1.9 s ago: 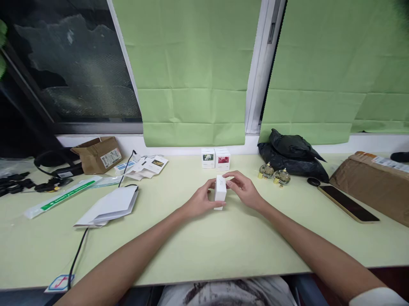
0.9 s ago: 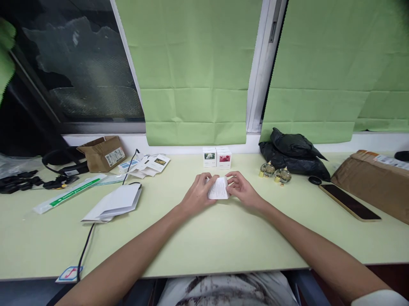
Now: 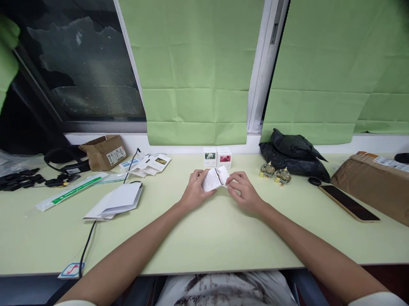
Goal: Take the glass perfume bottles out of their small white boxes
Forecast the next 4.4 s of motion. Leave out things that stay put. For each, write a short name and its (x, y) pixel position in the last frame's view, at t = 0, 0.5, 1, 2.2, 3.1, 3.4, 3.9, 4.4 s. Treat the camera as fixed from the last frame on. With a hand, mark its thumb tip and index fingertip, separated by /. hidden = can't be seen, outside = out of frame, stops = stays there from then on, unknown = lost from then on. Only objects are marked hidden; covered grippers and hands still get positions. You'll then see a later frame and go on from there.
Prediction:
white perfume box with red flower picture: (214, 178) (217, 186) (217, 185) (208, 174) (209, 174) (208, 173) (209, 173) (212, 176)
white cardboard box liner: hidden (229, 183) (234, 184) (237, 180) stops
left hand: (214, 190)/(213, 171) (212, 193)/(219, 176) (211, 195)/(217, 175) (212, 183)/(215, 174) (213, 183)/(217, 173) (212, 179)/(215, 170) stops
right hand: (229, 188)/(226, 193) (228, 188)/(226, 178) (231, 182)/(233, 186) (224, 185)/(221, 190) (229, 190)/(225, 188) (228, 184)/(226, 180) (226, 186)/(222, 189) (226, 185)/(225, 179)

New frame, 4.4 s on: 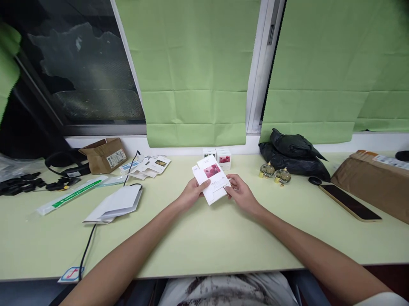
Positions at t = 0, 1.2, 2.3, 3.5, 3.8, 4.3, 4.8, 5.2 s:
white perfume box with red flower picture: (212, 177) (167, 164) stops
white cardboard box liner: (235, 181) (235, 181) (234, 201) (218, 183) (205, 175) (151, 187) (136, 199) (140, 195)
round glass perfume bottle with pink label: hidden hidden (225, 186) (237, 179) stops
left hand: (211, 180)/(213, 176) (172, 160)/(168, 155) (218, 203)/(220, 202) (210, 185)/(211, 186) (201, 174)/(200, 180) (141, 184)/(141, 178) (127, 198)/(125, 195) (150, 203)/(147, 197)
right hand: (226, 187)/(225, 179) (237, 180)/(232, 178) (228, 193)/(228, 182) (235, 184)/(238, 175) stops

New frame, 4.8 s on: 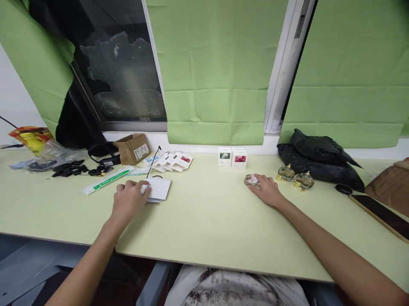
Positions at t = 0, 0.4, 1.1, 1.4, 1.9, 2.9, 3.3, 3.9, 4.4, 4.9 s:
round glass perfume bottle with pink label: (251, 180) (252, 180) (242, 185) (231, 193) (235, 197) (230, 194) (232, 193) (233, 188) (232, 191) (228, 192)
yellow perfume cap: hidden hidden (253, 182) (238, 183) (236, 184) hidden hidden (245, 188) stops
left hand: (150, 187)/(148, 184) (170, 193)/(166, 188) (222, 190)/(221, 179) (234, 195)/(234, 185) (240, 200)/(232, 198) (235, 199)/(234, 192) (232, 193)/(234, 186) (230, 186)/(236, 178) (231, 184)/(236, 183) (228, 185)/(233, 185)
right hand: (251, 185)/(254, 176) (251, 185)/(254, 176) (246, 192)/(245, 179) (238, 199)/(235, 176) (238, 186)/(236, 185) (239, 191)/(233, 186) (243, 186)/(238, 186) (244, 180)/(242, 181) (244, 186)/(236, 182) (261, 178)/(253, 176)

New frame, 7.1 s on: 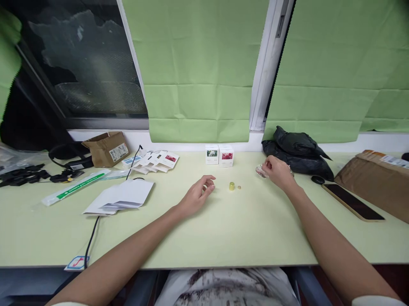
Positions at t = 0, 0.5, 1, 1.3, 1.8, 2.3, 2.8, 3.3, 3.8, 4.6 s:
yellow perfume cap: (231, 186) (231, 186) (231, 186) (231, 186) (232, 186) (232, 185) (251, 176) (259, 174) stops
right hand: (264, 165)/(266, 167) (266, 164)/(266, 166) (265, 162)/(266, 162) (240, 182)/(240, 177) (237, 189)/(234, 186) (234, 187)/(230, 183) (252, 176)/(251, 176) (260, 173)/(259, 172) (263, 175)/(260, 173) (231, 171)/(238, 160)

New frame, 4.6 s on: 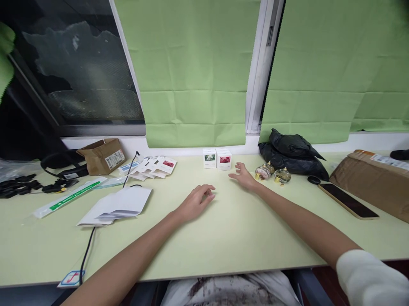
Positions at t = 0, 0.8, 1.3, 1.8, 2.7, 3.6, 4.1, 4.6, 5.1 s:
white perfume box with red flower picture: (224, 160) (216, 180) (213, 186) (215, 190) (211, 185) (211, 192) (212, 193) (213, 184) (209, 188)
left hand: (213, 195)/(216, 191) (214, 195)/(207, 178) (202, 192)/(211, 179) (203, 191)/(216, 181) (202, 192)/(208, 179) (201, 193)/(210, 184) (202, 193)/(212, 185) (208, 191)/(209, 182) (202, 187)/(205, 177)
right hand: (229, 174)/(235, 164) (220, 182)/(220, 177) (224, 186)/(224, 181) (220, 188)/(219, 187) (229, 189)/(222, 182) (221, 195)/(214, 189) (222, 197)/(218, 198) (230, 183)/(227, 186) (234, 180)/(237, 183)

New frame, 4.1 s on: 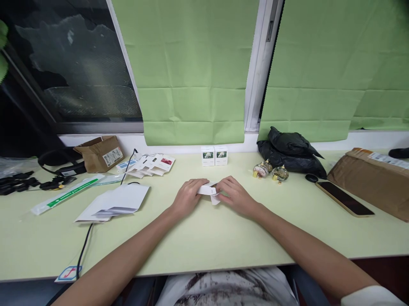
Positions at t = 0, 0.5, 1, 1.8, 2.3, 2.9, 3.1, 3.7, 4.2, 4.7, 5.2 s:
white perfume box with red flower picture: (208, 190) (210, 181) (206, 186) (191, 174) (200, 168) (202, 174) (201, 175) (202, 174) (206, 178) (206, 179) (208, 181)
white cardboard box liner: hidden (225, 182) (229, 180) (227, 182) (239, 184) (239, 184) (239, 184) (239, 184) (239, 184) (239, 184) hidden
left hand: (199, 190)/(209, 183) (205, 188)/(206, 180) (199, 184)/(203, 175) (188, 174)/(184, 170) (198, 177)/(199, 171) (208, 185)/(207, 179) (208, 186)/(208, 179) (206, 180)/(206, 179) (207, 183)/(209, 180) (206, 180)/(204, 175) (205, 180)/(208, 178)
right hand: (218, 194)/(214, 195) (226, 181)/(224, 184) (231, 178)/(234, 180) (235, 179)/(239, 182) (230, 177)/(230, 178) (217, 188)/(218, 183) (217, 188)/(218, 184) (224, 190)/(222, 176) (219, 188)/(220, 178) (217, 190)/(216, 175) (219, 185)/(221, 186)

